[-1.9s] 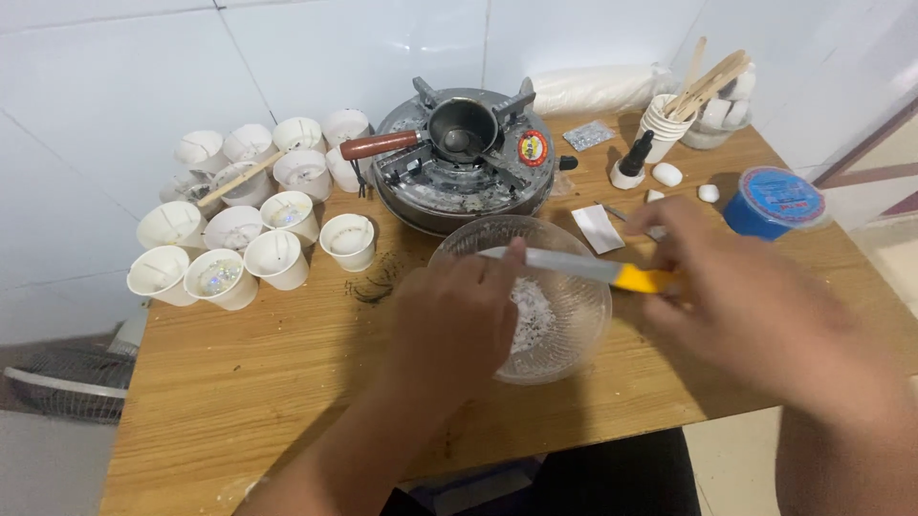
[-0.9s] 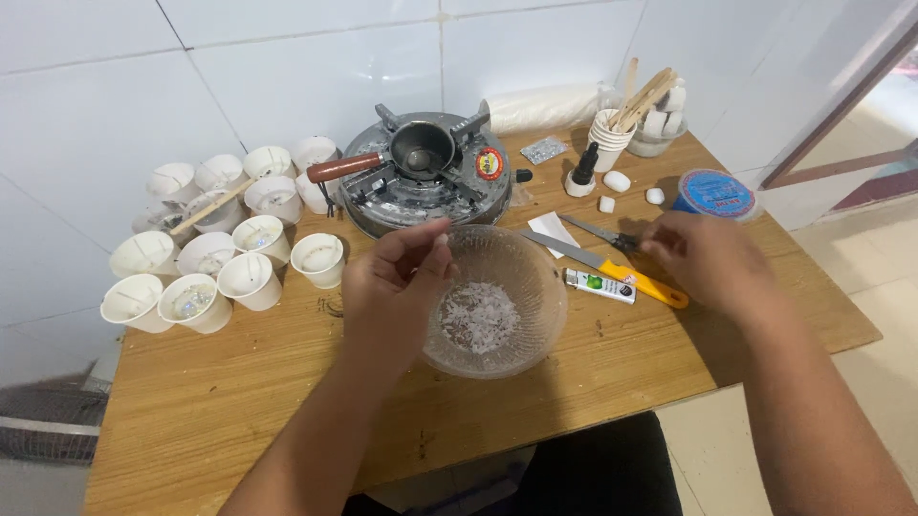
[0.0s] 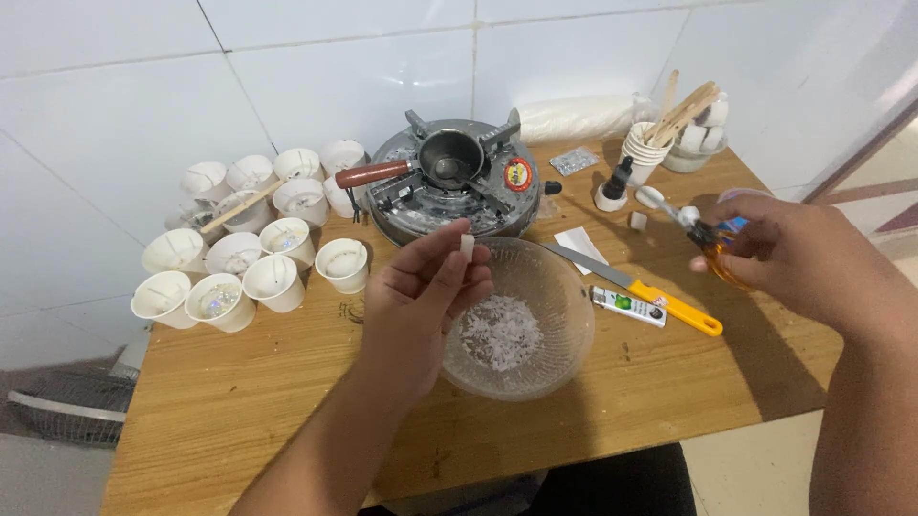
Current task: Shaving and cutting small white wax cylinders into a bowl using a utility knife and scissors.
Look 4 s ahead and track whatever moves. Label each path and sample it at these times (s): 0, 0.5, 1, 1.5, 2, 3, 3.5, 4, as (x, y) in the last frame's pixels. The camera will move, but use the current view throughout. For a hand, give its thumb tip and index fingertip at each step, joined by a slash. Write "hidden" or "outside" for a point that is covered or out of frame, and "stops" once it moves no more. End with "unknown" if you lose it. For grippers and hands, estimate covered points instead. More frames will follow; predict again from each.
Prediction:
orange-handled scissors: (693, 226) (536, 194) (504, 223) (500, 226) (505, 222) (502, 227) stops
small white wax cylinder: (468, 247) (455, 246) (445, 239) (448, 244) (453, 247) stops
left hand: (459, 258)/(463, 227) (446, 256)/(448, 233) (439, 252)/(437, 225) (445, 258)/(445, 235) (452, 263)/(447, 245) stops
right hand: (701, 266)/(705, 242) (541, 273)/(533, 232) (514, 307)/(508, 248) (522, 304)/(505, 257) (543, 314)/(512, 264) (536, 312)/(509, 267) (537, 317)/(510, 269) (542, 322)/(513, 273)

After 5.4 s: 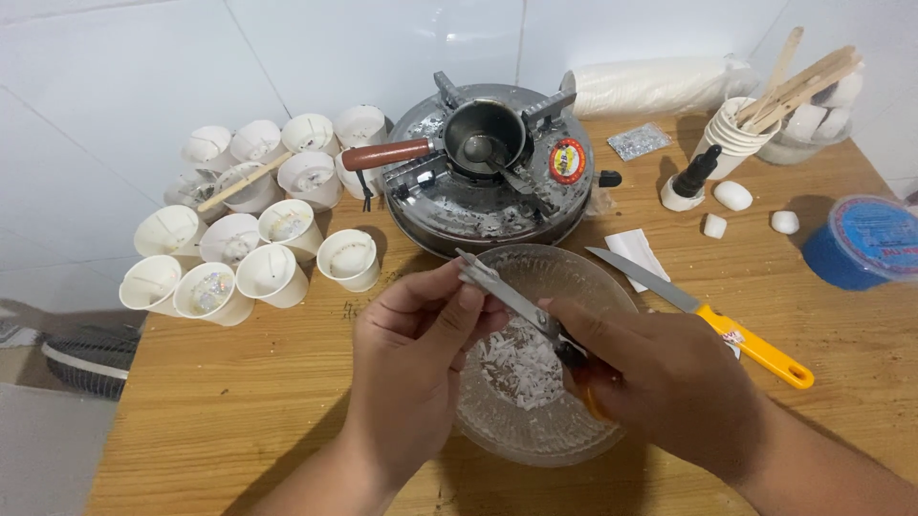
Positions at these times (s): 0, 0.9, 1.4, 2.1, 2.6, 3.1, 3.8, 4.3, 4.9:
left hand: (471, 299)/(464, 276) (471, 300)/(469, 275) (472, 302)/(464, 281) (471, 303)/(465, 290) (476, 300)/(472, 261) (466, 296)/(464, 257) (474, 301)/(468, 267) stops
right hand: (587, 360)/(549, 307) (565, 364)/(542, 313) (575, 371)/(546, 310) (570, 364)/(543, 313) (579, 354)/(550, 300) (579, 350)/(549, 304) (586, 370)/(552, 309) (595, 364)/(558, 307) (588, 358)/(556, 305)

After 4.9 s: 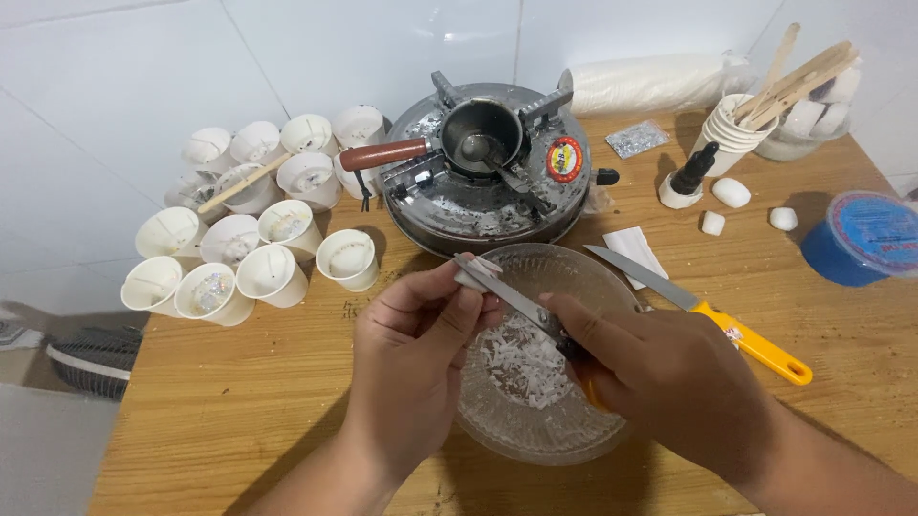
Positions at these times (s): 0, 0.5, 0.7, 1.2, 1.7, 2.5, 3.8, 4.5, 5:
left hand: (471, 301)/(462, 271) (470, 301)/(468, 274) (472, 304)/(462, 279) (468, 295)/(464, 272) (456, 286)/(462, 254) (463, 289)/(469, 257) (469, 293)/(475, 261) stops
right hand: (585, 355)/(552, 302) (572, 362)/(544, 307) (595, 354)/(553, 305) (587, 349)/(552, 300) (577, 350)/(545, 294) (576, 355)/(547, 299) (569, 358)/(542, 305) (555, 366)/(538, 308) (571, 359)/(547, 305)

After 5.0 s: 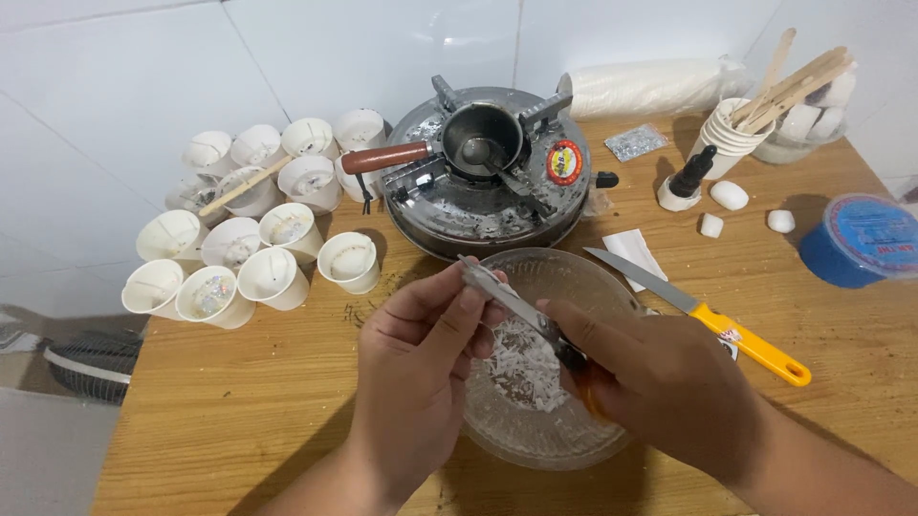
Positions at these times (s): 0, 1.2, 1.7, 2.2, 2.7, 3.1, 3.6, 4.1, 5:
left hand: (475, 295)/(482, 264) (473, 299)/(477, 269) (474, 300)/(476, 269) (471, 303)/(473, 274) (475, 301)/(477, 269) (476, 302)/(478, 268) (476, 306)/(472, 282) (477, 306)/(476, 278) (478, 307)/(477, 276)

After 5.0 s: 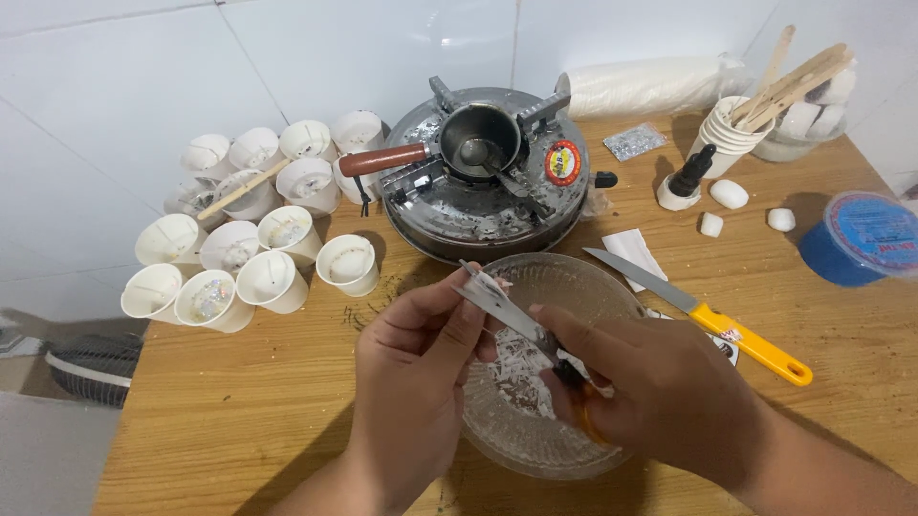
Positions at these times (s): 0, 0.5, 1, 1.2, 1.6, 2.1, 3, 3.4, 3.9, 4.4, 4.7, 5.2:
orange-handled scissors: (544, 337) (545, 338) (546, 335) (545, 338) (546, 334) (546, 332) (559, 322) (658, 351) (641, 323) (630, 318) (638, 289) (574, 315)
small white wax cylinder: (475, 288) (475, 290) (476, 288) (476, 289) (477, 289) (478, 290) (476, 281) (491, 296) (493, 306) (495, 315) (496, 320) (478, 298)
left hand: (477, 310)/(476, 279) (478, 312)/(476, 278) (478, 313)/(475, 280) (478, 311)/(477, 274) (478, 315)/(470, 291) (478, 313)/(468, 290) (470, 301)/(478, 264) (489, 313)/(480, 244) (549, 376)/(555, 369) (540, 341)/(523, 369) (496, 326)/(517, 301) (471, 309)/(484, 277)
right hand: (555, 369)/(538, 314) (559, 370)/(539, 316) (568, 366)/(542, 313) (562, 366)/(537, 316) (565, 369)/(539, 316) (571, 371)/(546, 315) (580, 345)/(552, 297) (674, 400)/(626, 366) (673, 366)/(630, 303) (656, 357)/(668, 326) (629, 356)/(640, 314) (567, 358)/(580, 305)

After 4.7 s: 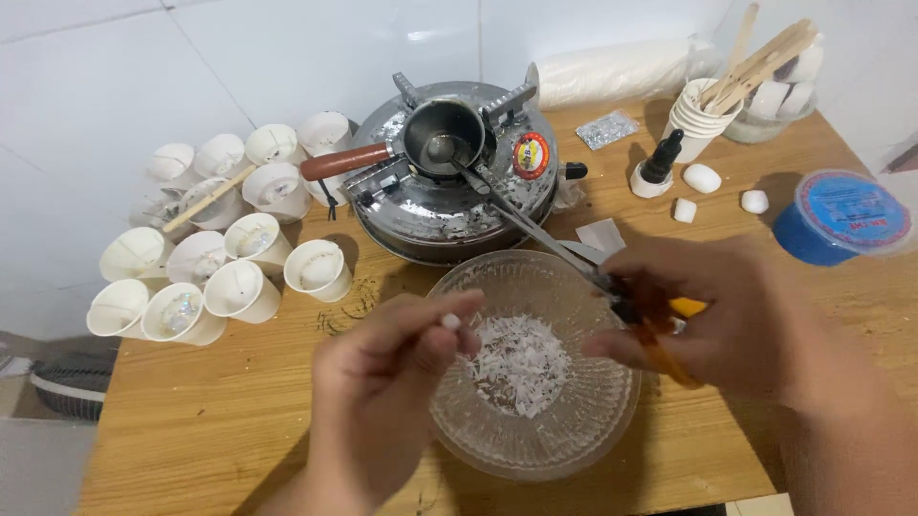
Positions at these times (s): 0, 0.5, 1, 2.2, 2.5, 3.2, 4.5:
orange-handled scissors: (600, 281) (533, 312) (522, 328) (516, 334) stops
small white wax cylinder: (450, 322) (434, 300) (444, 300) stops
left hand: (450, 329)/(471, 301) (426, 312)/(441, 278) (439, 313)/(442, 278) (438, 314)/(444, 279) (439, 313)/(445, 281) (439, 314)/(442, 284) (440, 316)/(444, 290)
right hand: (592, 350)/(603, 307) (528, 356)/(537, 302) (527, 354)/(525, 310) (533, 356)/(519, 307) (541, 350)/(518, 310) (544, 356)/(521, 303) (521, 361)/(517, 307)

